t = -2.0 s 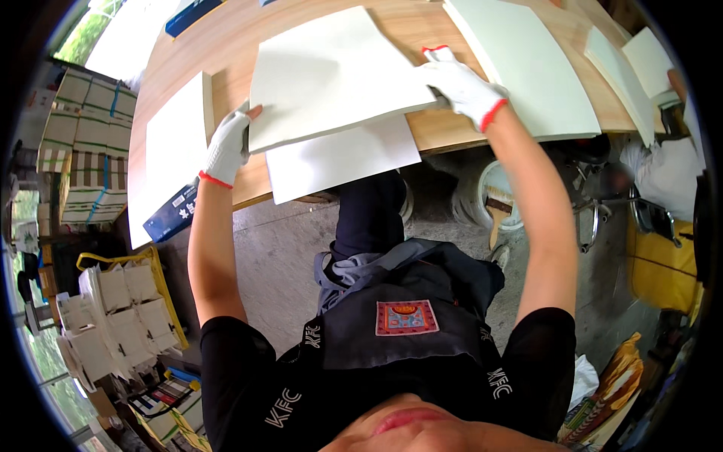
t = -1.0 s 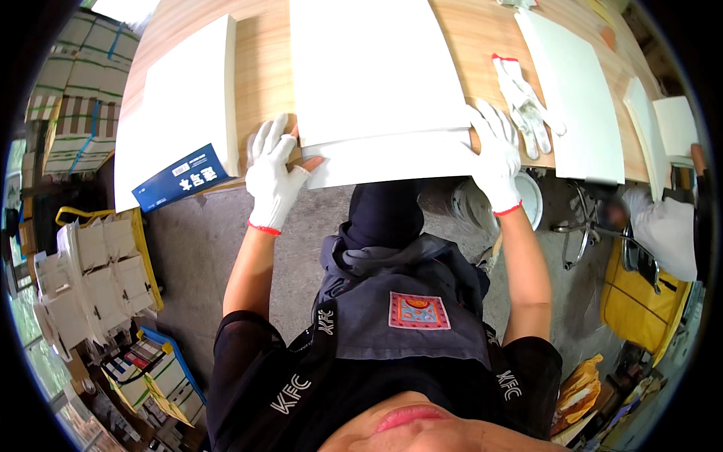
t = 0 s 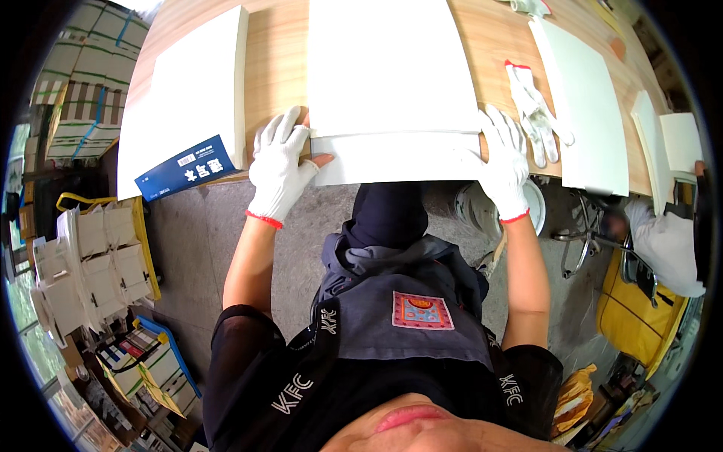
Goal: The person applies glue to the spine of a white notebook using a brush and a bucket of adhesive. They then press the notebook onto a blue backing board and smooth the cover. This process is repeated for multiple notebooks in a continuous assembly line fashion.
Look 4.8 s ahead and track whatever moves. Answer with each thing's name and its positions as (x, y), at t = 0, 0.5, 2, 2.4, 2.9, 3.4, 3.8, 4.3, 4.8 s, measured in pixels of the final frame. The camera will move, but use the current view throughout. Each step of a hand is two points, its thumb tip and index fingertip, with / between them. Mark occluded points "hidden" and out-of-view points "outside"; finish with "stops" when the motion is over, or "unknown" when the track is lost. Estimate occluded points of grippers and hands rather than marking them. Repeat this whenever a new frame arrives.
white paper pad: (390, 62) (391, 67) (391, 56) (390, 47) (393, 54) (412, 36) (395, 34) (415, 43) (401, 35)
spare white glove with red cuff: (534, 113) (534, 113) (534, 113) (534, 113) (534, 113) (534, 113) (476, 102) (293, 128) (452, 118)
blue cover strip with white back: (395, 158) (396, 158) (415, 158) (402, 115) (396, 114) (398, 114) (389, 113) (395, 114) (388, 114)
left hand: (324, 159)/(304, 132) (323, 158)/(304, 131) (348, 173)/(364, 135) (344, 106)/(336, 100) (339, 111)/(327, 102) (346, 112)/(419, 107) (342, 113)/(409, 102) (362, 104)/(421, 106) (338, 105)/(399, 94)
right hand: (460, 149)/(482, 115) (460, 149)/(480, 114) (460, 130)/(459, 104) (437, 91)/(440, 82) (428, 99)/(447, 100) (440, 92)/(446, 81) (481, 119)/(475, 94) (314, 144)/(314, 132) (453, 136)/(449, 126)

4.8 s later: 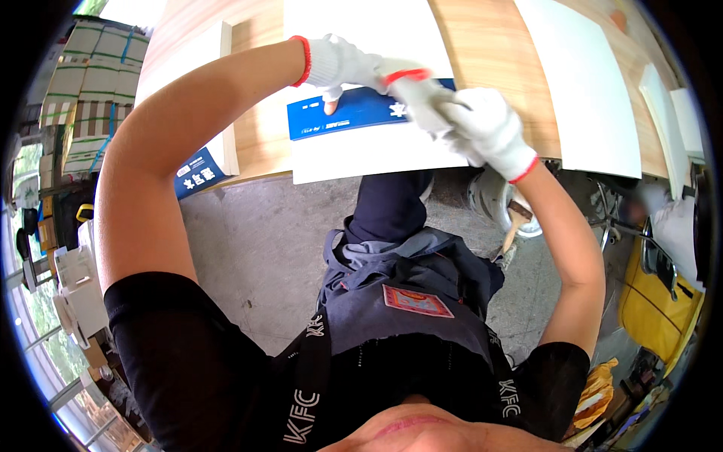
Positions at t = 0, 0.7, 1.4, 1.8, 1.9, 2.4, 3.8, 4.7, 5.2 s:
white paper pad: (367, 28) (376, 41) (362, 32) (265, 63) (210, 82) (193, 117) (182, 109) stops
white paper pad: (585, 81) (585, 81) (585, 81) (585, 81) (585, 81) (585, 81) (589, 92) (525, 48) (368, 50)
spare white glove with red cuff: (427, 104) (519, 97) stops
blue cover strip with white back: (367, 108) (376, 105) (358, 92) (273, 155) (233, 167) (220, 164) (180, 180) stops
left hand: (323, 105)/(384, 87) (303, 139)/(314, 129) (294, 96)/(296, 92) (213, 163)/(217, 152) (167, 180)/(175, 174) (165, 181)/(164, 179) (543, 76)/(541, 92) (429, 10)/(430, 8) (290, 92)/(291, 80)
right hand: (438, 123)/(433, 113) (454, 120)/(434, 94) (440, 29)/(434, 35) (363, 45)/(357, 30) (300, 53)/(303, 34) (226, 90)/(253, 76) (439, 250)/(433, 238) (608, 100)/(590, 95) (444, 75)/(452, 88)

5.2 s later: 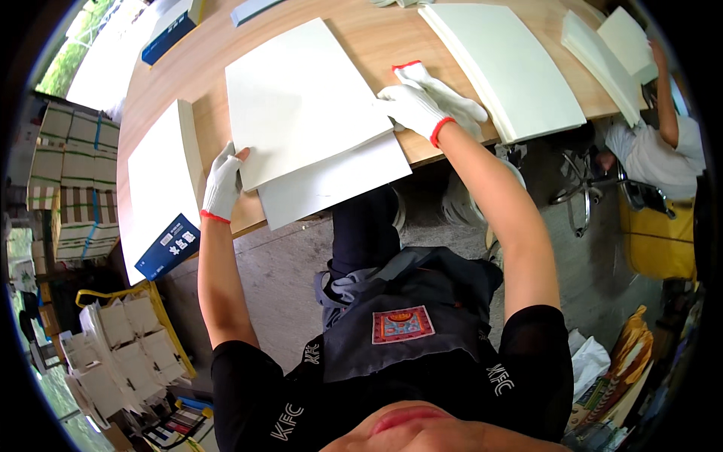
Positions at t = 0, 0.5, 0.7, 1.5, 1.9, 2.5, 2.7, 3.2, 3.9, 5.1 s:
white paper pad: (305, 102) (299, 108) (301, 111) (302, 114) (302, 113) (306, 109) (305, 109) (298, 106) (294, 95) (297, 86)
spare white glove with red cuff: (446, 96) (446, 96) (446, 96) (446, 96) (446, 96) (446, 96) (446, 96) (446, 96) (446, 96) (356, 152)
blue cover strip with white back: (336, 181) (327, 187) (327, 187) (327, 186) (327, 188) (331, 185) (331, 186) (336, 180) (319, 146) (310, 155)
left hand: (250, 155)/(248, 144) (284, 206)/(254, 183) (283, 209)/(257, 189) (281, 209)/(256, 184) (285, 209)/(259, 186) (282, 209)/(256, 184) (281, 211)/(256, 186) (307, 218)/(295, 173) (282, 162)/(276, 151) (285, 166)/(332, 136)
right hand: (373, 105)/(385, 114) (385, 152)/(399, 112) (383, 154)/(397, 113) (384, 155)/(396, 113) (387, 155)/(398, 111) (384, 157)/(396, 113) (383, 157)/(396, 113) (366, 152)/(365, 128) (345, 130)/(359, 111) (390, 139)/(379, 130)

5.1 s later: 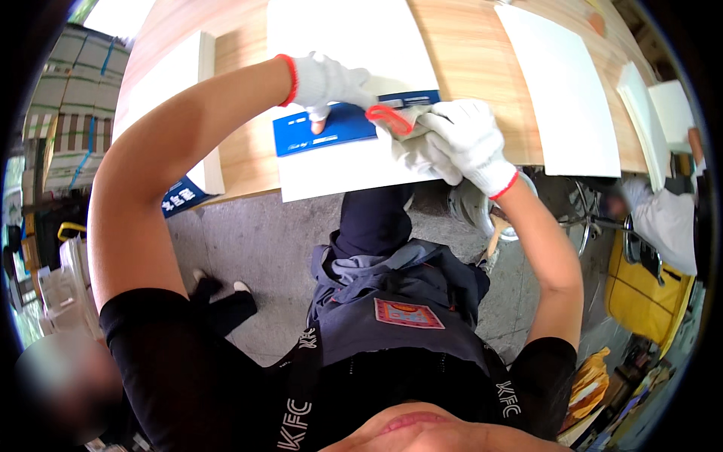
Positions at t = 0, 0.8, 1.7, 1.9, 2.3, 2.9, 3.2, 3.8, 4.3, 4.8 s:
white paper pad: (356, 43) (356, 34) (348, 46) (362, 54) (358, 49) (332, 63) (194, 87) (181, 116) (174, 105) hidden
spare white glove with red cuff: (409, 138) (297, 140) (512, 109) stops
blue cover strip with white back: (350, 124) (390, 116) (364, 115) (363, 117) (355, 112) (327, 129) (209, 182) (193, 178) (190, 183) hidden
left hand: (316, 128)/(377, 107) (333, 105)/(397, 112) (350, 149)/(390, 120) (303, 169)/(316, 146) (294, 130)/(299, 122) (261, 132)/(262, 126) (140, 204)/(140, 190) (143, 202)/(139, 202) (145, 183)/(117, 173) (529, 106)/(533, 122)
right hand: (443, 132)/(434, 119) (327, 161)/(327, 152) (436, 121)/(428, 100) (424, 127)/(405, 109) (433, 125)/(411, 111) (403, 44)/(392, 44) (278, 49)/(274, 34) (201, 103)/(226, 89) (248, 178)/(266, 150) outside/(451, 445)

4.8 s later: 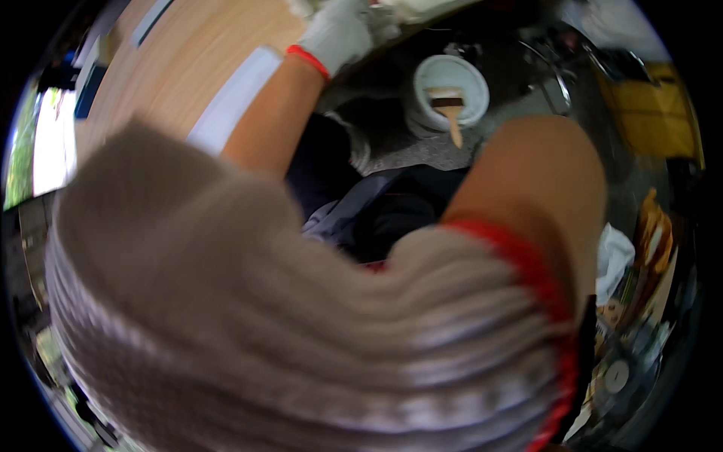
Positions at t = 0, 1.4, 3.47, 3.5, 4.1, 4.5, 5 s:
white paper pad: hidden outside (223, 87) stops
blue cover strip with white back: (232, 102) (232, 102) (214, 142) (212, 142) (210, 134) (224, 137) (217, 143)
left hand: outside/(378, 3) (185, 59)/(199, 60) (231, 175)/(186, 157) (231, 175)/(184, 156) (224, 176)/(192, 149) (218, 178)/(198, 170) (219, 177)/(195, 167)
right hand: (346, 387)/(321, 358) outside (302, 82)/(290, 45) (302, 82)/(289, 45) (299, 82)/(288, 42) (303, 82)/(294, 45) (305, 76)/(293, 43)

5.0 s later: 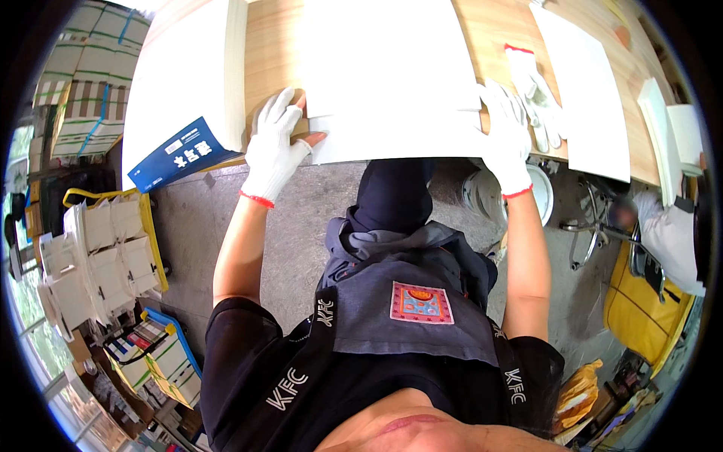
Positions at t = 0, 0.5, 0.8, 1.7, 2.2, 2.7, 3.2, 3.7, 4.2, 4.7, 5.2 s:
white paper pad: (387, 54) (389, 51) (387, 50) (383, 44) (381, 44) (384, 45) (383, 44) (384, 35) (383, 44) (399, 20) (422, 33)
spare white glove with red cuff: (535, 97) (535, 97) (535, 97) (535, 97) (535, 97) (535, 97) (535, 97) (535, 97) (535, 97) (535, 97) (433, 98)
blue cover strip with white back: (395, 136) (407, 133) (406, 131) (391, 108) (404, 121) (402, 124) (403, 115) (392, 91) (387, 94) stops
left hand: (321, 136)/(305, 107) (348, 163)/(357, 107) (345, 151)/(354, 110) (338, 109)/(331, 100) (386, 126)/(385, 115) (384, 120)/(383, 116) (387, 126)/(377, 105) (340, 88)/(325, 82) (341, 92)/(328, 79) (342, 91)/(424, 92) (343, 91)/(407, 65)
right hand: (466, 120)/(483, 88) (463, 120)/(485, 84) (465, 118)/(485, 85) (434, 110)/(442, 93) (443, 117)/(439, 99) (440, 123)/(443, 106) (429, 112)/(433, 86) (423, 78)/(440, 65) (426, 77)/(444, 70) (466, 74)/(466, 50) (458, 114)/(452, 100)

